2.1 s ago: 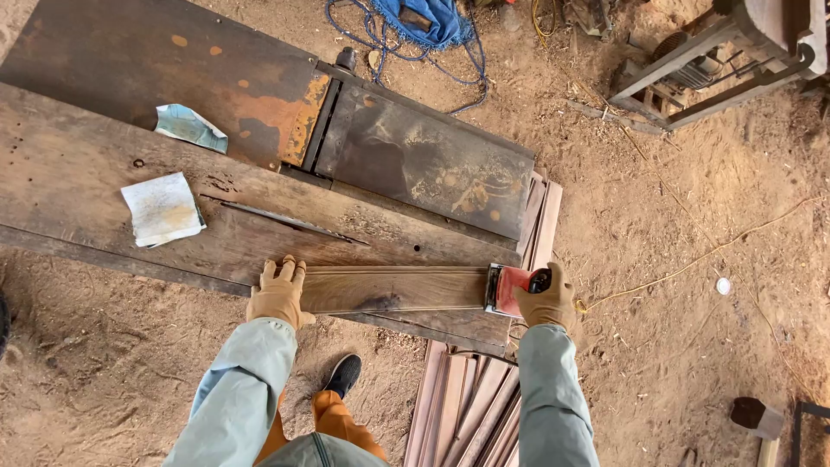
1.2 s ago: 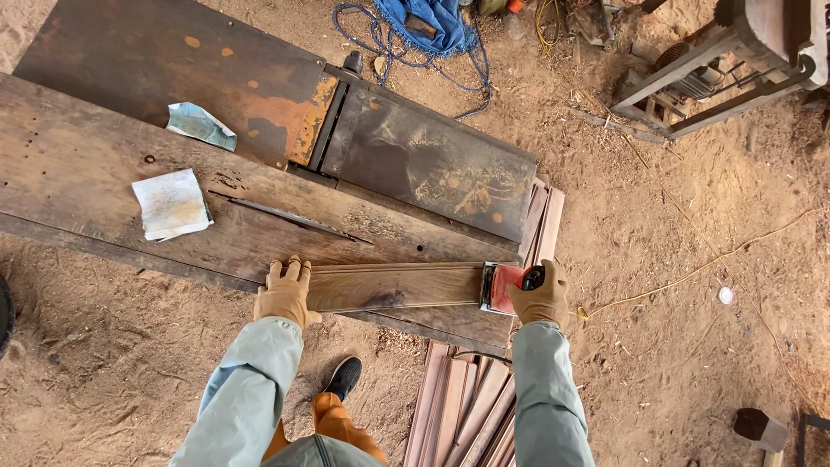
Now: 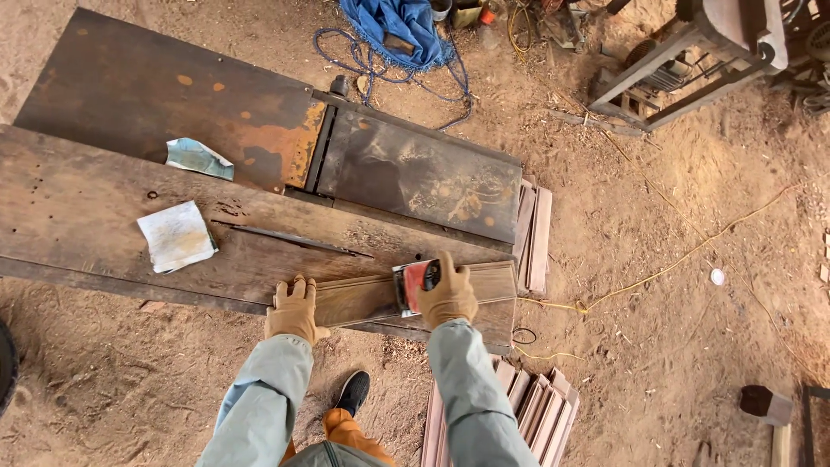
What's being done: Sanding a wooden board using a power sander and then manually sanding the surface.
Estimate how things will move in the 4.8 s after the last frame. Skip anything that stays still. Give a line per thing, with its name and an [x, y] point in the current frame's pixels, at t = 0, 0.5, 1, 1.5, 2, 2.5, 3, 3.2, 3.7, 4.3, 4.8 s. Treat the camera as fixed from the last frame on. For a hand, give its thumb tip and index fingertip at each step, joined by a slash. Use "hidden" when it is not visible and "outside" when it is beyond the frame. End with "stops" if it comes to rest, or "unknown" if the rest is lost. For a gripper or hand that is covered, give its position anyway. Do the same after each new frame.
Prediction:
red and black power sander: [418, 285] [360, 301] [430, 289] [518, 284] [521, 281] [510, 287] [458, 284] [445, 285] [385, 297] [332, 298] [415, 293]
grooved wooden board with dark knot: [393, 296] [398, 295] [404, 295] [416, 295] [417, 296] [417, 297] [399, 295] [405, 291] [403, 299] [396, 298] [385, 297]
left hand: [331, 338]/[312, 278] [330, 339]/[313, 279] [336, 338]/[318, 279] [336, 339]/[319, 279] [336, 340]/[319, 280] [336, 343]/[317, 282] [315, 342]/[305, 280] [300, 342]/[302, 287] [310, 337]/[293, 277] [301, 337]/[294, 275] [304, 339]/[284, 275]
right hand: [421, 286]/[439, 251] [349, 298]/[374, 266] [424, 279]/[448, 258] [521, 284]/[543, 256] [524, 281]/[548, 251] [511, 287]/[536, 256] [459, 284]/[481, 249] [445, 287]/[467, 248] [386, 299]/[407, 258] [331, 299]/[349, 259] [416, 294]/[443, 257]

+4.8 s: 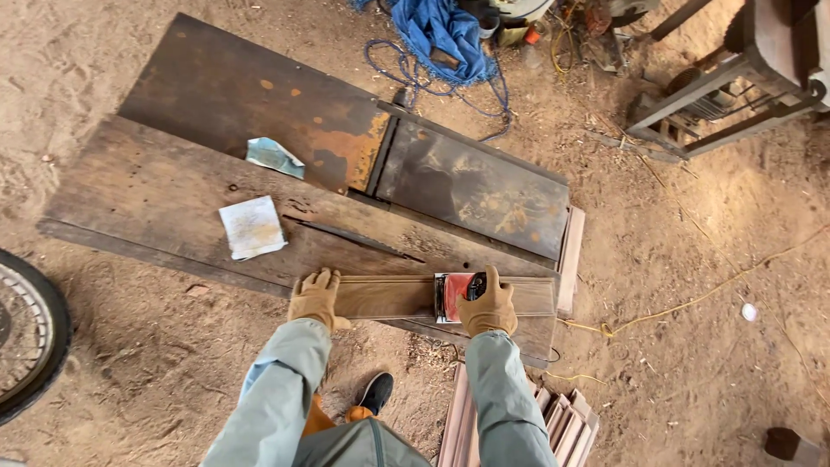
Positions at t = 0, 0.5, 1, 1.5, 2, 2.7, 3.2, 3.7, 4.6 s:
red and black power sander: [459, 296] [543, 299] [558, 294] [548, 291] [502, 290] [426, 298] [379, 294] [373, 291] [535, 301]
left hand: [351, 330]/[335, 269] [353, 330]/[338, 271] [354, 331]/[339, 272] [354, 332]/[337, 272] [353, 335]/[334, 274] [347, 335]/[333, 274] [334, 307]/[339, 280] [301, 309]/[321, 285] [342, 336]/[334, 277]
right hand: [460, 297]/[488, 264] [543, 300]/[566, 278] [559, 295]/[588, 268] [549, 292]/[574, 268] [502, 290]/[526, 261] [425, 300]/[448, 262] [380, 296]/[401, 256] [373, 294]/[391, 255] [535, 301]/[565, 275]

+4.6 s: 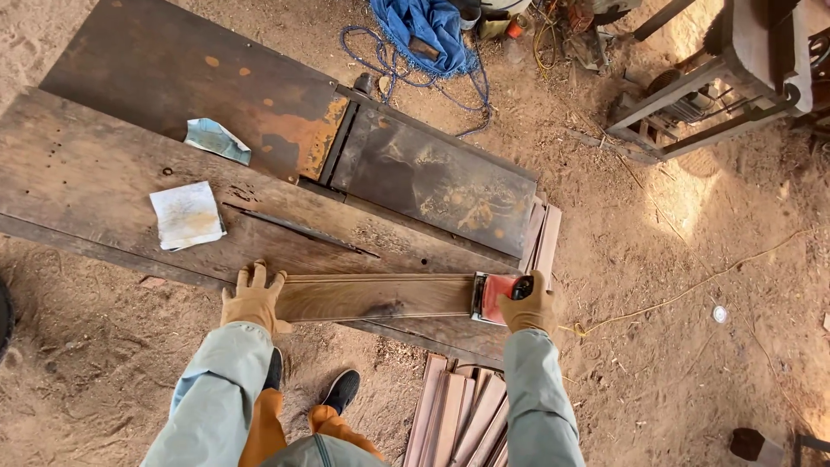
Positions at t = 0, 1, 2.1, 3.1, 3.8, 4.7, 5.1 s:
red and black power sander: [501, 297] [477, 290] [515, 287] [445, 284] [340, 290] [511, 298] [473, 296]
grooved wooden board with dark knot: [392, 297] [388, 295] [389, 293] [386, 292] [376, 291] [384, 299] [384, 299]
left hand: [290, 332]/[284, 269] [290, 333]/[283, 270] [293, 335]/[283, 272] [294, 335]/[282, 272] [280, 335]/[274, 272] [274, 333]/[271, 270] [272, 333]/[268, 269]
right hand: [501, 298]/[533, 271] [475, 291]/[502, 261] [517, 289]/[544, 261] [445, 285]/[470, 251] [341, 290]/[361, 254] [513, 300]/[540, 273] [472, 297]/[501, 267]

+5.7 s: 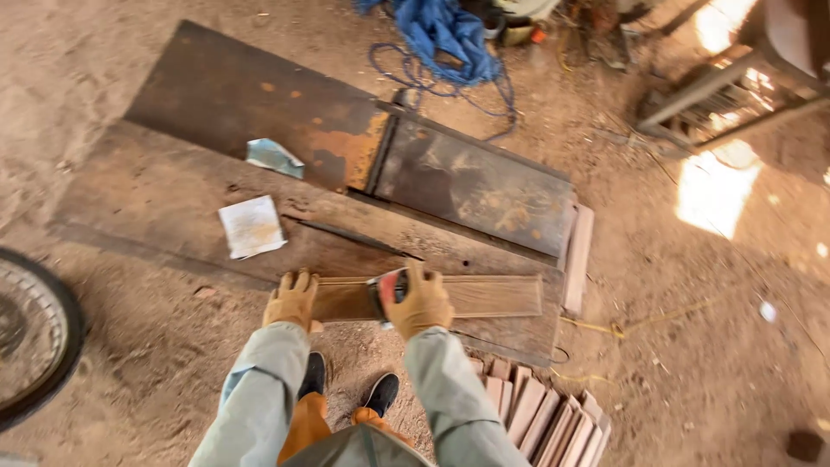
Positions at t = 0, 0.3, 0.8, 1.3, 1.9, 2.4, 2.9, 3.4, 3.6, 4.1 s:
red and black power sander: [392, 292] [396, 297] [496, 295] [552, 300] [537, 300] [525, 299] [489, 302] [433, 306] [407, 305] [357, 296]
grooved wooden board with dark knot: [418, 297] [416, 299] [416, 299] [422, 304] [421, 305] [431, 305] stops
left hand: [321, 331]/[316, 272] [318, 336]/[315, 275] [324, 337]/[316, 277] [324, 341]/[316, 282] [325, 340]/[314, 280] [332, 335]/[298, 294] [312, 318]/[322, 322] [294, 315]/[330, 318] [292, 313]/[333, 318] [287, 311]/[337, 321]
right hand: [387, 283]/[407, 270] [388, 288]/[410, 270] [500, 295]/[520, 267] [552, 301]/[580, 275] [538, 301]/[564, 272] [527, 297]/[552, 271] [489, 300]/[516, 269] [431, 304]/[458, 272] [403, 305]/[426, 270] [358, 297]/[378, 259]

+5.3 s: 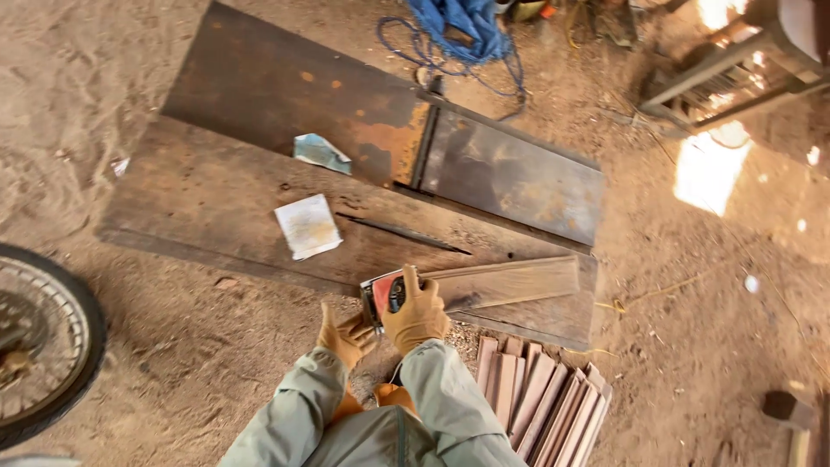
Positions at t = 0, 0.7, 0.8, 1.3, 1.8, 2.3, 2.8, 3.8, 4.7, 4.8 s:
red and black power sander: [388, 297] [493, 296] [512, 294] [600, 292] [621, 295] [641, 307] [586, 287] [521, 286] [578, 291] [569, 290]
grooved wooden board with dark knot: [469, 287] [484, 295] [490, 296] [507, 301] [510, 297] [509, 292] [509, 293] [520, 292] [503, 302] [502, 301]
left hand: [324, 302]/[367, 317] [360, 319]/[358, 313] [361, 321]/[359, 315] [358, 325]/[351, 319] [355, 323]/[345, 316] [358, 323]/[351, 316] [361, 318]/[357, 316] [360, 317]/[357, 316] [364, 318]/[362, 318] [367, 317]/[364, 317]
right hand: [387, 302]/[406, 264] [492, 298]/[513, 266] [510, 296]/[530, 265] [601, 293]/[624, 269] [623, 292]/[639, 275] [641, 309]/[668, 285] [586, 290]/[607, 261] [520, 283]/[534, 259] [577, 291]/[599, 265] [567, 291]/[591, 263]

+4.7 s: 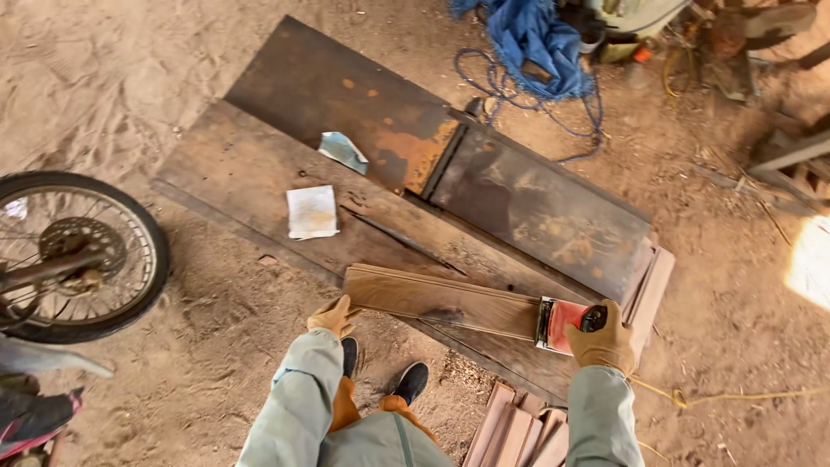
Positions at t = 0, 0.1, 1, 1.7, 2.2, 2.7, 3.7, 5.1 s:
red and black power sander: [569, 326] [556, 322] [369, 288] [361, 287] [579, 358] outside [467, 193] [465, 189]
grooved wooden board with dark knot: [460, 307] [458, 305] [440, 302] [443, 287] [459, 290] stops
left hand: [346, 298]/[347, 298] [347, 297]/[348, 298] [318, 283]/[355, 297] [309, 275]/[351, 298] [334, 287]/[345, 295] [363, 289]/[340, 266] [369, 311]/[363, 278] [312, 229]/[317, 209]
right hand: [567, 326]/[602, 303] [554, 322]/[589, 298] [367, 285]/[395, 256] [357, 285]/[383, 262] [577, 350]/[614, 357] outside [477, 201]/[464, 163] [475, 200]/[465, 159]

